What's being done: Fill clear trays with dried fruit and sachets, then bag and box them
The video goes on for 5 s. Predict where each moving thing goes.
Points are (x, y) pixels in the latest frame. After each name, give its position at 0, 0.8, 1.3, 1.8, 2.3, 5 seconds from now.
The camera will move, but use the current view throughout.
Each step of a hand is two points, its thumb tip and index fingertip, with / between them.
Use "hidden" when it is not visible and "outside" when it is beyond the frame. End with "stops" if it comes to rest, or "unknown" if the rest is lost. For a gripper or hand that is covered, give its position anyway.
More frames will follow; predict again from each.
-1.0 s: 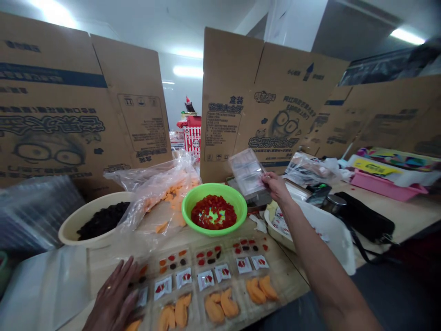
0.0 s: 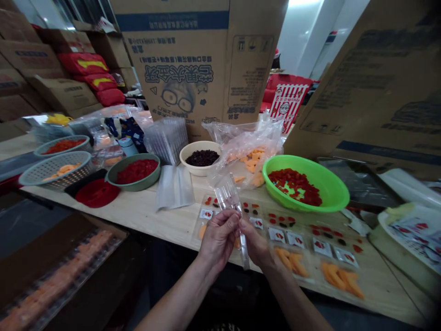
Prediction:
clear plastic lid: (233, 216) (227, 228) (247, 226) (248, 228) (254, 220) (254, 220)
clear plastic lid: hidden hidden (209, 223) (216, 221) (223, 214) (223, 214)
left hand: (240, 217)/(237, 215) (231, 218)/(230, 221) (194, 214)/(189, 217) (225, 229)/(219, 213) (231, 225)/(222, 206) (289, 225)/(280, 223)
right hand: (241, 221)/(230, 203) (230, 221)/(229, 194) (246, 228)/(258, 214) (235, 223)/(237, 207) (238, 221)/(239, 206) (287, 237)/(266, 223)

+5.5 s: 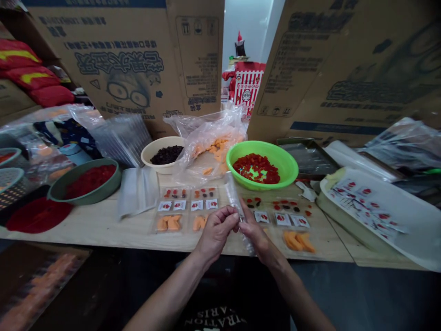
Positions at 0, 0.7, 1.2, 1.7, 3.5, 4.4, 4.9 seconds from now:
stack of clear plastic lids: (238, 211) (277, 222) (322, 225) (333, 216) (320, 211) (281, 208) (271, 210)
clear plastic lid: hidden (241, 227) (253, 223) (264, 229) (239, 215) (248, 210) (248, 210)
left hand: (239, 214)/(238, 217) (226, 215)/(226, 213) (240, 217)/(244, 207) (246, 212)/(250, 200) (263, 254)/(269, 222) (287, 227)/(293, 218) (285, 213)/(278, 212)

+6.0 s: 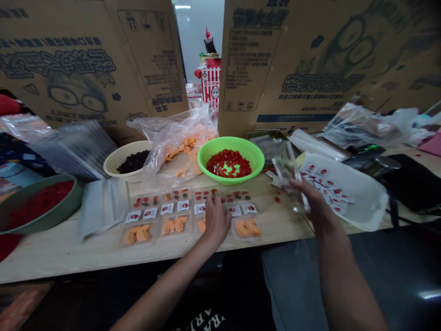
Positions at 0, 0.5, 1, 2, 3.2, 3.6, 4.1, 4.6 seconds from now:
stack of clear plastic lids: (289, 177) (265, 146) (271, 149) hidden hidden hidden hidden hidden
clear plastic lid: (241, 211) (250, 206) (252, 209) hidden hidden hidden hidden hidden
clear tray of dried fruit and sachets: (141, 220) (141, 220) (141, 220) (141, 220) (141, 220) (141, 220) (156, 229) (156, 227)
clear plastic bag: hidden hidden hidden hidden (88, 213) (95, 213) (145, 215) (123, 221)
left hand: (226, 212)/(226, 203) (270, 238)/(264, 211) (276, 239)/(267, 212) (188, 252)/(183, 222) (102, 231)/(103, 223) (78, 244)/(95, 241) (142, 247)/(147, 225) (107, 244)/(115, 220)
right hand: (287, 178)/(277, 168) (258, 144)/(264, 137) (274, 207)/(268, 206) (204, 223)/(200, 209) (121, 219)/(120, 213) (134, 217)/(131, 208) (175, 220)/(177, 204) (172, 211)/(173, 205)

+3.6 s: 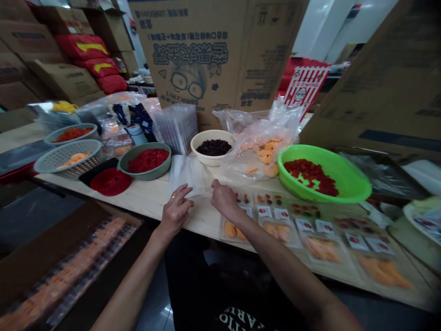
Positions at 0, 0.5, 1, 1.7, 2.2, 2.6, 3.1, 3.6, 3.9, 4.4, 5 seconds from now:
clear tray of dried fruit and sachets: (236, 216) (239, 216) (246, 215) (269, 252) (246, 250) (242, 243) (236, 228) (229, 223) (230, 225) (225, 213) (186, 191)
clear plastic bag: (193, 182) (223, 198) (214, 197) (233, 197) (222, 201) (220, 195) (226, 188) (228, 197) (229, 200) (225, 213) (186, 191)
left hand: (184, 202)/(193, 205) (217, 225)/(228, 208) (199, 211)/(210, 194) (222, 220)/(240, 206) (205, 229)/(227, 209) (197, 230)/(222, 212) (215, 239)/(233, 221) (229, 257)/(233, 232) (230, 255)/(226, 237) (220, 238)/(218, 230) (190, 214)/(196, 210)
right hand: (216, 196)/(212, 187) (250, 214)/(250, 198) (254, 204)/(251, 199) (270, 231)/(259, 219) (249, 229)/(239, 206) (246, 224)/(241, 199) (244, 213)/(242, 200) (236, 222)/(229, 207) (218, 201)/(216, 199) (221, 252)/(213, 247) (235, 260)/(212, 257)

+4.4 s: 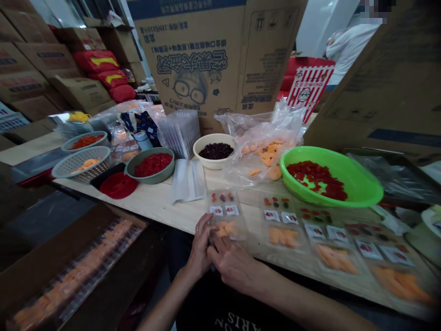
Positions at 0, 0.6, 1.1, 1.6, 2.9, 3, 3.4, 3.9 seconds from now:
clear tray of dried fruit and sachets: (225, 216) (182, 194) (155, 165) stops
clear tray of dried fruit and sachets: (282, 223) (282, 223) (282, 222) (275, 220) (273, 222) (273, 222) (266, 221) (263, 224)
clear plastic bag: (225, 216) (182, 194) (155, 165) stops
clear plastic bag: hidden hidden hidden hidden (206, 185) (220, 193) (219, 200) (220, 199)
left hand: (219, 242)/(218, 233) (188, 217)/(194, 213) (168, 177)/(161, 168) (186, 201)/(190, 203) (219, 220)/(233, 211) (232, 227)/(247, 213) (236, 239)/(254, 221) (229, 233)/(243, 231)
right hand: (221, 256)/(212, 250) (231, 264)/(208, 261) (276, 229)/(270, 221) (267, 224)/(263, 211) unknown

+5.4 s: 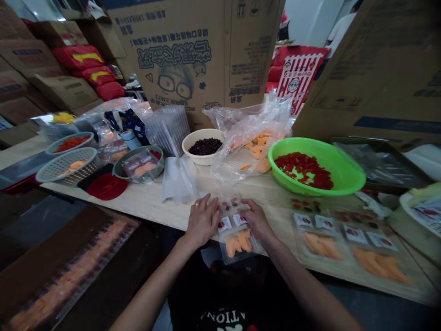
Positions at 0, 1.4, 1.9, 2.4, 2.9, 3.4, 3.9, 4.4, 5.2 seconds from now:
clear tray of dried fruit and sachets: (235, 230) (218, 208) (221, 211) (125, 147) (140, 165) stops
clear tray of dried fruit and sachets: (318, 229) (318, 229) (318, 229) (318, 229) (315, 227) (253, 212) stops
clear plastic bag: (219, 198) (216, 197) (221, 211) (125, 147) (140, 165) stops
clear plastic bag: hidden hidden hidden hidden hidden hidden (179, 178) (176, 181) (204, 181)
left hand: (217, 217)/(220, 200) (221, 231)/(200, 199) (210, 235)/(215, 227) (110, 145)/(110, 146) unknown
right hand: (238, 211)/(238, 201) (213, 205)/(212, 202) (209, 243)/(204, 244) (232, 230)/(217, 214) (303, 225)/(299, 212) (244, 218)/(241, 203) (204, 204)/(195, 193) (194, 200)/(190, 194) (230, 193)/(227, 185)

